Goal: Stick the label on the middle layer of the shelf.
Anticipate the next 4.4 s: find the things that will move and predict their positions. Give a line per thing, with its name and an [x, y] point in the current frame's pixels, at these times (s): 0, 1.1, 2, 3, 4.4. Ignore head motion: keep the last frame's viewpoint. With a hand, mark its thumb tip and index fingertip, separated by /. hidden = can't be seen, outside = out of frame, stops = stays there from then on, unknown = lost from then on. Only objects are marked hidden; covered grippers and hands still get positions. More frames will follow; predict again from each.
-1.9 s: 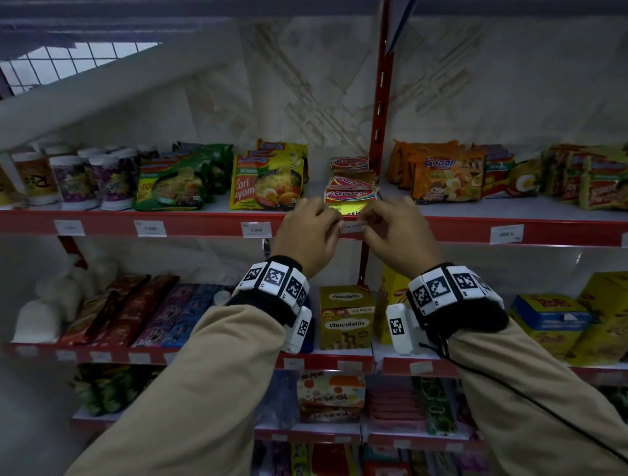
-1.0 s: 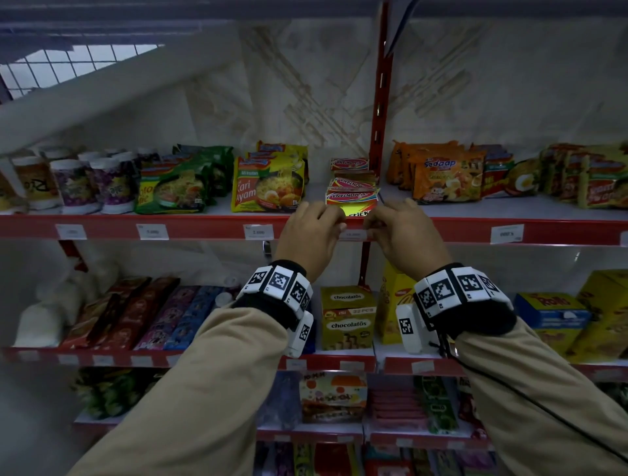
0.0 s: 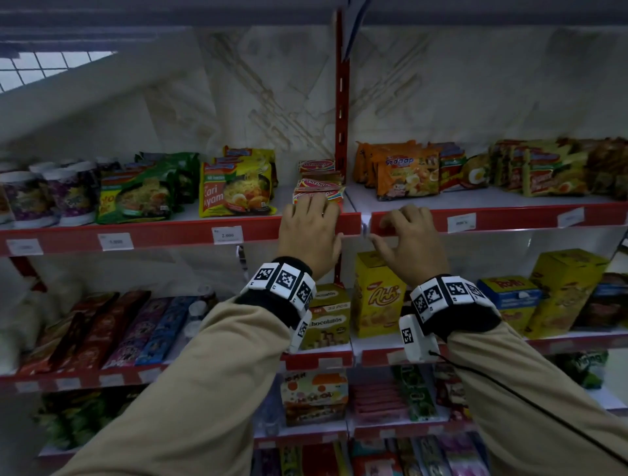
white price label (5.000): [461, 223] [465, 223] [469, 224] [458, 213] [442, 220]
left hand: [340, 234]/[331, 215] [437, 235]/[434, 210] [440, 240]/[438, 220] [443, 209]/[434, 211] [431, 220]/[422, 216]
right hand: [375, 234]/[386, 228] [450, 228]/[463, 214] [465, 224]/[463, 212] [462, 205]/[459, 204] [448, 215]/[446, 213]

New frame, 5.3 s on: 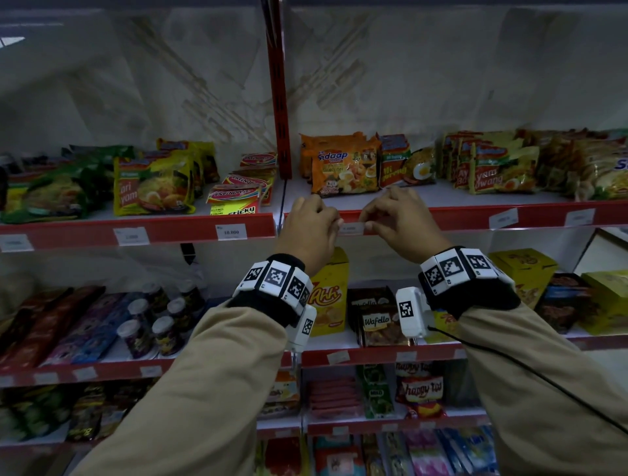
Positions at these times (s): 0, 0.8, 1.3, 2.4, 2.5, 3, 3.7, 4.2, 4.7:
white price label: [503, 219] hidden hidden [493, 210] [495, 209] [484, 203] [450, 211] [447, 222] [444, 225]
left hand: [338, 217]/[332, 220] [375, 222]/[370, 211] [476, 231]/[470, 209] [482, 210]/[468, 211] [479, 211]/[467, 212] [469, 215]/[455, 211] [442, 212]/[432, 207] [434, 216]/[427, 213] [434, 216]/[424, 215]
right hand: [364, 225]/[360, 218] [438, 222]/[452, 211] [494, 225]/[504, 208] [501, 201]/[500, 200] [505, 198]/[503, 200] [493, 196]/[490, 195] [461, 206]/[455, 206] [458, 219]/[454, 215] [458, 221]/[455, 217]

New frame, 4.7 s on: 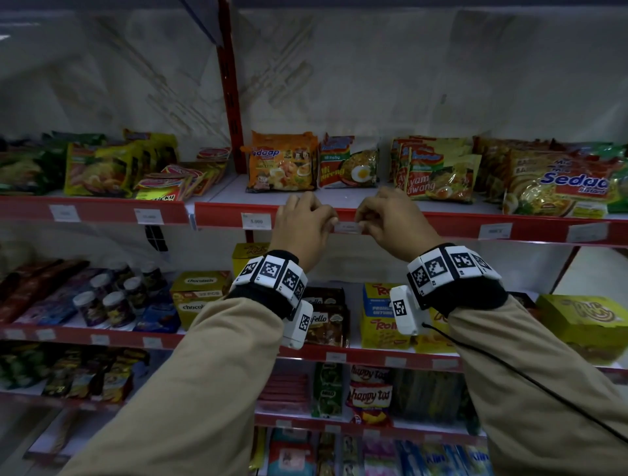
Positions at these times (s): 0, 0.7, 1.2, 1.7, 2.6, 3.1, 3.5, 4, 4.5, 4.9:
white price label: [495, 231] [495, 231] [495, 231] [492, 233] [493, 201] [486, 204] [466, 212] [461, 226] [460, 231] [458, 232]
left hand: [332, 217]/[329, 216] [340, 222]/[335, 214] [446, 242]/[451, 210] [464, 236]/[462, 219] [477, 206]/[462, 207] [467, 215]/[456, 215] [467, 221]/[453, 211] [454, 222]/[444, 219] stops
right hand: [361, 224]/[359, 220] [406, 232]/[415, 216] [483, 238]/[494, 219] [495, 236]/[495, 223] [495, 205]/[507, 188] [499, 198]/[494, 196] [483, 210]/[478, 209] [472, 229]/[472, 221] [473, 229]/[471, 226] [474, 230]/[478, 223]

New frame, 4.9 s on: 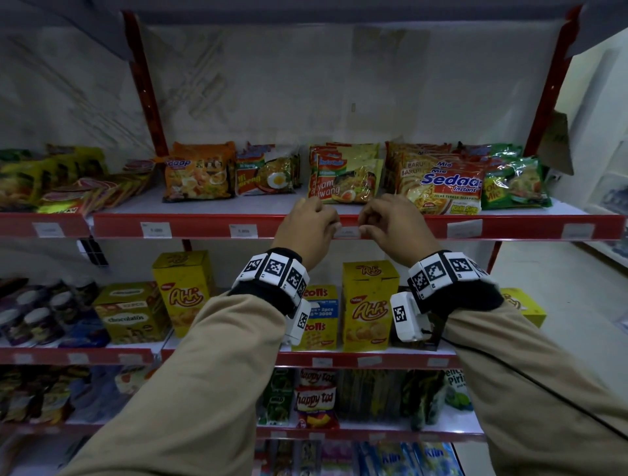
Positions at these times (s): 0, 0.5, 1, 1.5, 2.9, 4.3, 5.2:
white price label: [464, 229] [464, 229] [464, 229] [464, 229] [455, 232] [450, 216] [449, 232]
left hand: [336, 223]/[331, 220] [332, 222]/[328, 218] [422, 238]/[428, 222] [434, 240]/[441, 220] [441, 243]/[447, 222] [441, 221]/[435, 205] [439, 223]/[427, 222]
right hand: [359, 230]/[362, 223] [385, 234]/[389, 225] [472, 248]/[474, 225] [469, 240]/[484, 221] [462, 233]/[460, 223] [467, 213]/[462, 209] [464, 231]/[463, 226]

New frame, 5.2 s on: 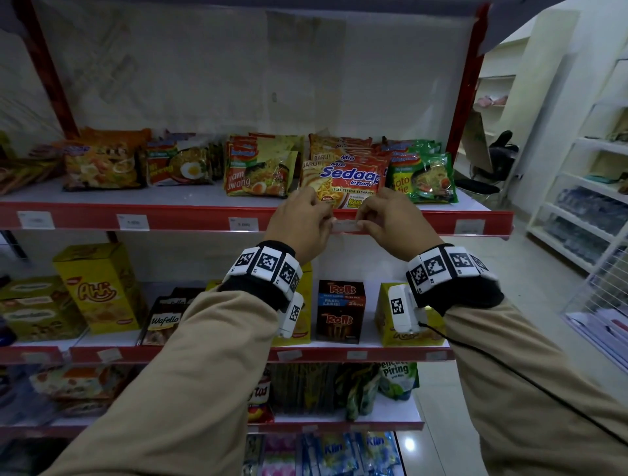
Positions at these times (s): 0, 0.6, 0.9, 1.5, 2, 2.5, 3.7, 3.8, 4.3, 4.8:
white price label: [469, 227] [469, 227] [469, 227] [469, 227] [468, 228] [470, 226] [477, 208] [468, 207] [471, 202] [453, 215]
left hand: [331, 216]/[323, 216] [327, 217]/[323, 209] [325, 217]/[321, 211] [370, 230]/[373, 214] [438, 227]/[439, 212] [446, 229]/[447, 212] [458, 212]/[449, 207] [464, 209]/[449, 203] [447, 211]/[441, 213] [448, 221]/[443, 213]
right hand: [359, 225]/[358, 220] [360, 226]/[362, 216] [362, 225]/[368, 214] [447, 239]/[448, 218] [473, 232]/[476, 218] [469, 234]/[477, 218] [482, 205]/[483, 199] [479, 205]/[483, 199] [484, 205]/[484, 199] [471, 213]/[466, 208]

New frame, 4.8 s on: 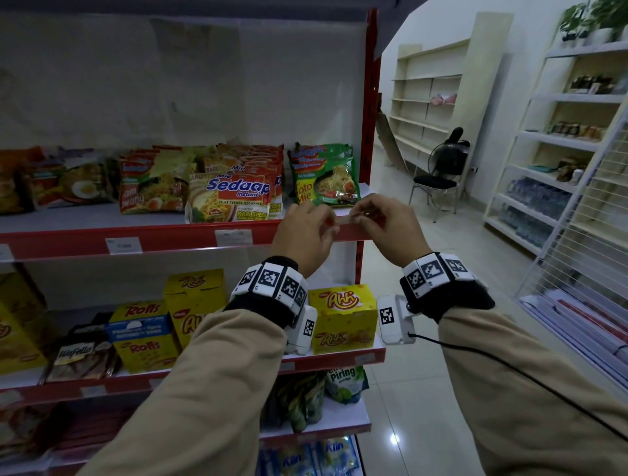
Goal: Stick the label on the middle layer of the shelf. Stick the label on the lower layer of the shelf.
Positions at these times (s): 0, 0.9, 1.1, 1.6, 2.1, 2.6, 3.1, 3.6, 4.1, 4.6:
white price label: [345, 220] [345, 230] [345, 233] [345, 234] [341, 233] [342, 233] [342, 233] hidden hidden hidden
left hand: [336, 226]/[333, 219] [334, 228]/[328, 225] [333, 226]/[327, 228] [334, 227]/[328, 226] [321, 229]/[322, 228] [323, 283]/[327, 259] [347, 386]/[351, 356] [342, 386]/[347, 354] [337, 387]/[342, 356] [339, 385]/[342, 362]
right hand: [359, 216]/[353, 213] [359, 228]/[353, 221] [359, 229]/[352, 226] [361, 232]/[355, 225] [367, 228]/[363, 227] [363, 277]/[362, 254] [372, 384]/[372, 361] [369, 375]/[380, 352] [371, 369]/[375, 355] [367, 371]/[365, 359]

